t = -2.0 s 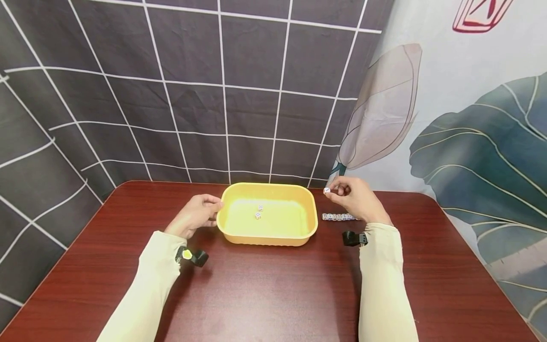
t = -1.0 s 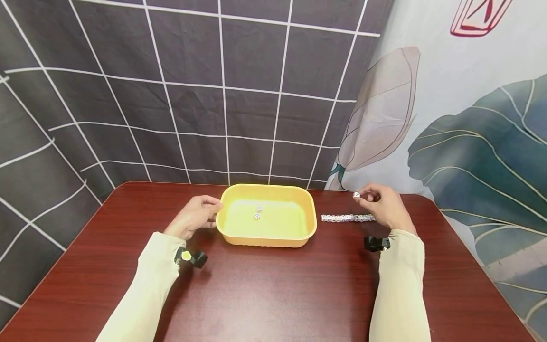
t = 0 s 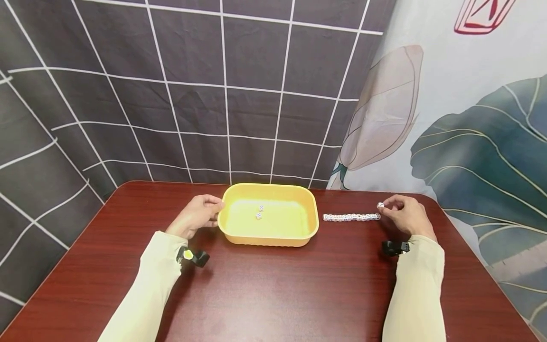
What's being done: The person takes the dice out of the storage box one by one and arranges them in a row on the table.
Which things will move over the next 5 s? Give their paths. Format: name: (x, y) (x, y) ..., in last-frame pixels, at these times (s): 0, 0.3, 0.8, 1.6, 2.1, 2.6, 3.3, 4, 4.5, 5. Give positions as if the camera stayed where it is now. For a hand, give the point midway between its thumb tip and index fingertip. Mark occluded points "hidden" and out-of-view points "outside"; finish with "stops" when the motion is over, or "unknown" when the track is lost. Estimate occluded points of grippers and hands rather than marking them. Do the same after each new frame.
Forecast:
right hand: (386, 209) (391, 214) (390, 219) (390, 216) (379, 203) (363, 196) (342, 192) (314, 194) (296, 200) (281, 205)

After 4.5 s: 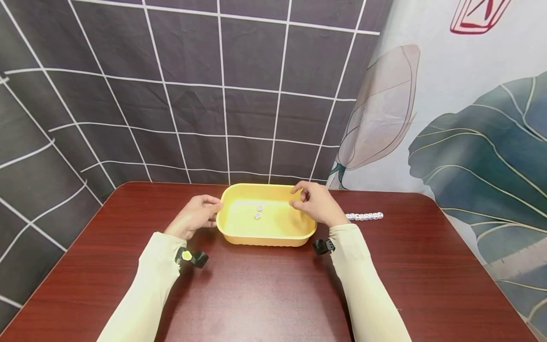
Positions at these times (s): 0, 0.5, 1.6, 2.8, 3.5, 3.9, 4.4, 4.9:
small white die: (260, 208) (260, 208) (260, 208) (270, 216) (279, 209) (286, 204) (294, 202) (305, 197)
right hand: (294, 199) (280, 205) (264, 216) (275, 221) (283, 214) (291, 210) (299, 206) (310, 202)

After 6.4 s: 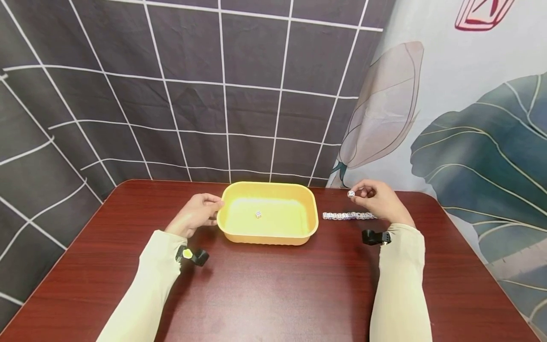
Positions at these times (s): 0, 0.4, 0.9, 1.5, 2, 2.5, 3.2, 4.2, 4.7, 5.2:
small white die: (351, 194) (364, 195) (380, 200) (390, 206) (388, 212) stops
right hand: (356, 197) (370, 199) (386, 202) (396, 208) (395, 216) (392, 216) (386, 205) (356, 190) (335, 188) (312, 192)

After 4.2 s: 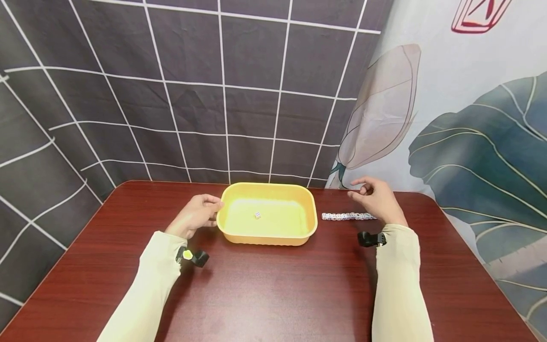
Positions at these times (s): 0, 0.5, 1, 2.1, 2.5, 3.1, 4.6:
small white die: (257, 215) (257, 215) (257, 215) (257, 215) (257, 215) (258, 216) (275, 205)
right hand: (354, 190) (334, 189) (311, 193) (270, 210) (261, 215) (262, 221) (279, 210)

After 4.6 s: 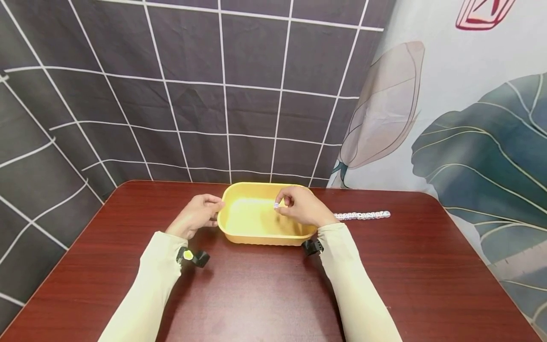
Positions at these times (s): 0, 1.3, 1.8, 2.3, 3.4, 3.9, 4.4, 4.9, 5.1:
small white die: (276, 205) (302, 192) (312, 189) (325, 186) (355, 187) (371, 191) (384, 196) (396, 202) (396, 207)
right hand: (280, 210) (305, 196) (316, 194) (329, 191) (360, 191) (375, 194) (390, 198) (402, 203) (402, 208)

